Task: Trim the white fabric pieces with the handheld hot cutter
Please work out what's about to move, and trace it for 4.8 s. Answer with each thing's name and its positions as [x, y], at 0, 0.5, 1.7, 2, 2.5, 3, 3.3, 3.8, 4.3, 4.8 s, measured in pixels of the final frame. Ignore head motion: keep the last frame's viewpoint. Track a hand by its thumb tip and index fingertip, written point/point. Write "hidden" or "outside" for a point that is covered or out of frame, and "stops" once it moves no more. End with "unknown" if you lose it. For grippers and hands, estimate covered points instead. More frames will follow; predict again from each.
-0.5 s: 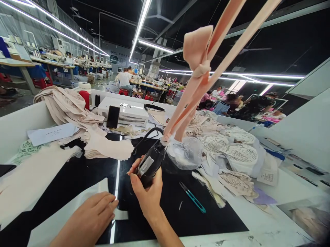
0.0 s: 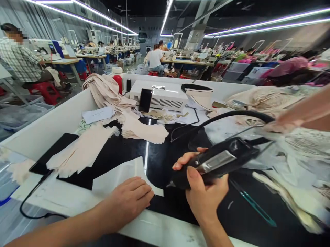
black handheld hot cutter: [214, 162] [217, 168] [224, 176] [216, 180] [203, 178] [212, 179] [219, 175] [221, 174] [212, 164] [213, 165]
left hand: [151, 197]/[154, 194] [161, 202]/[157, 192] [158, 203]/[157, 192] [158, 202]/[157, 192] [149, 203]/[153, 195] [148, 195]/[151, 192] [148, 199]/[151, 189] [149, 201]/[152, 191] [151, 203]/[154, 193] [152, 203]/[154, 193]
right hand: [182, 159]/[195, 152] [183, 163]/[196, 155] [189, 170]/[199, 161] [184, 171]/[195, 163] [180, 175]/[188, 165] [179, 173]/[192, 164] [184, 169]/[195, 160] [185, 169]/[197, 160] [179, 160]/[192, 152] [180, 160]/[192, 153]

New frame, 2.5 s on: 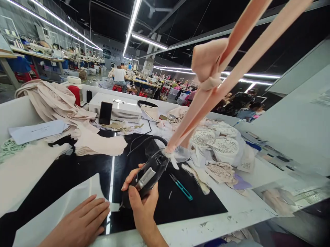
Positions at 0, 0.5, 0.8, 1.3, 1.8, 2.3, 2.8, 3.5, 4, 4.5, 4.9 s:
black handheld hot cutter: [146, 178] [152, 177] [155, 172] [155, 171] [149, 165] [150, 166] [150, 167] [151, 172] [155, 166] [150, 155] [145, 155]
white fabric piece: [70, 208] [70, 204] [76, 201] [79, 198] [81, 199] [81, 199] [80, 198] [79, 198] [85, 194] [90, 211] [86, 211]
left hand: [106, 222]/[112, 211] [105, 213]/[109, 209] [107, 219]/[110, 205] [108, 221]/[111, 207] [110, 222]/[113, 208] [111, 222]/[113, 208] [109, 220]/[111, 207] [109, 220]/[111, 206] [95, 206]/[102, 201] [96, 202]/[96, 209] [106, 205]/[117, 183]
right hand: [129, 181]/[138, 170] [130, 179]/[140, 168] [132, 175]/[142, 164] [132, 175]/[142, 164] [127, 167]/[139, 158] [128, 167]/[139, 158] [129, 168]/[139, 159] [130, 173]/[141, 163] [134, 166]/[144, 158] [133, 154]/[141, 149] [129, 156]/[134, 153]

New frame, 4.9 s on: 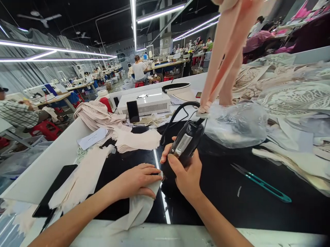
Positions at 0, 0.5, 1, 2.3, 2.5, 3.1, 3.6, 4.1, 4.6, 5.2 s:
black handheld hot cutter: [183, 146] [177, 149] [180, 152] [179, 158] [180, 158] [175, 164] [178, 166] [195, 156] [203, 162] [168, 137]
white fabric piece: [139, 204] [138, 206] [138, 207] [139, 209] [139, 208] [142, 208] [143, 201] [147, 197] [147, 201] [144, 204]
left hand: [157, 200]/[161, 179] [154, 201]/[161, 182] [155, 198]/[162, 184] [158, 203]/[165, 184] [157, 199]/[165, 185] [155, 196]/[163, 184] [141, 199]/[154, 197] [143, 182]/[152, 178] [148, 181]/[153, 179] [149, 183]/[152, 180]
right hand: [164, 150]/[169, 146] [159, 154]/[163, 149] [158, 157]/[166, 150] [157, 162]/[168, 152] [157, 164]/[167, 153] [156, 167]/[162, 159] [160, 169]/[167, 161] [170, 159]/[178, 149] [176, 166]/[183, 154] [151, 141]/[159, 136]

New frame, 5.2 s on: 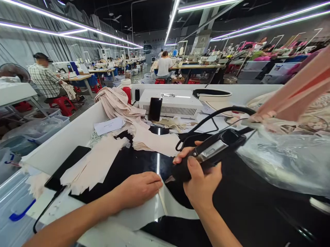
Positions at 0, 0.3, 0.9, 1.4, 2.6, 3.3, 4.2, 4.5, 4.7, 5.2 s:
black handheld hot cutter: [209, 153] [202, 151] [199, 152] [206, 159] [213, 165] [220, 172] [280, 208] [271, 201] [258, 195] [242, 187]
white fabric piece: [150, 209] [148, 209] [148, 210] [147, 209] [149, 206] [149, 204] [142, 196] stops
left hand: [158, 189]/[162, 187] [158, 189]/[162, 187] [157, 189]/[162, 187] [158, 190]/[160, 189] [162, 197]/[164, 195] [161, 198]/[165, 197] [172, 212]/[173, 212] [170, 211]/[174, 211] stops
right hand: [184, 151]/[193, 147] [179, 149]/[187, 145] [176, 150]/[185, 145] [182, 156]/[193, 151] [183, 161]/[198, 155] [188, 166]/[200, 159] [223, 190]/[236, 179] [217, 185]/[232, 176] [207, 181]/[223, 172] [201, 175]/[215, 168]

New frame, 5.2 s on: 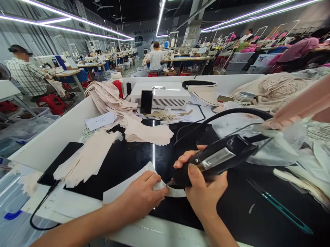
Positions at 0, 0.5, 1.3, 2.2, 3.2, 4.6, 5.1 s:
black handheld hot cutter: [214, 160] [206, 157] [220, 156] [257, 148] stops
white fabric piece: [137, 183] [136, 182] [152, 193] [144, 176] [149, 130] stops
left hand: [161, 193]/[167, 191] [162, 193]/[167, 191] [150, 176]/[164, 185] [149, 152]/[149, 149] [134, 121]/[137, 116] [106, 139]/[102, 143] [110, 136]/[107, 133]
right hand: [185, 156]/[197, 149] [179, 154]/[193, 147] [178, 157]/[188, 147] [140, 174]/[140, 173] [164, 128]/[161, 128] [151, 159]/[144, 154] unknown

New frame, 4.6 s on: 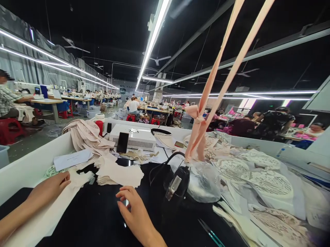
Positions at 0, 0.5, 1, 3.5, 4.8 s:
white fabric piece: [49, 209] [57, 202] [55, 206] outside [99, 225]
left hand: [69, 180]/[61, 187] [76, 175]/[73, 172] [82, 180]/[86, 181] [82, 241]/[93, 228] outside/[110, 240]

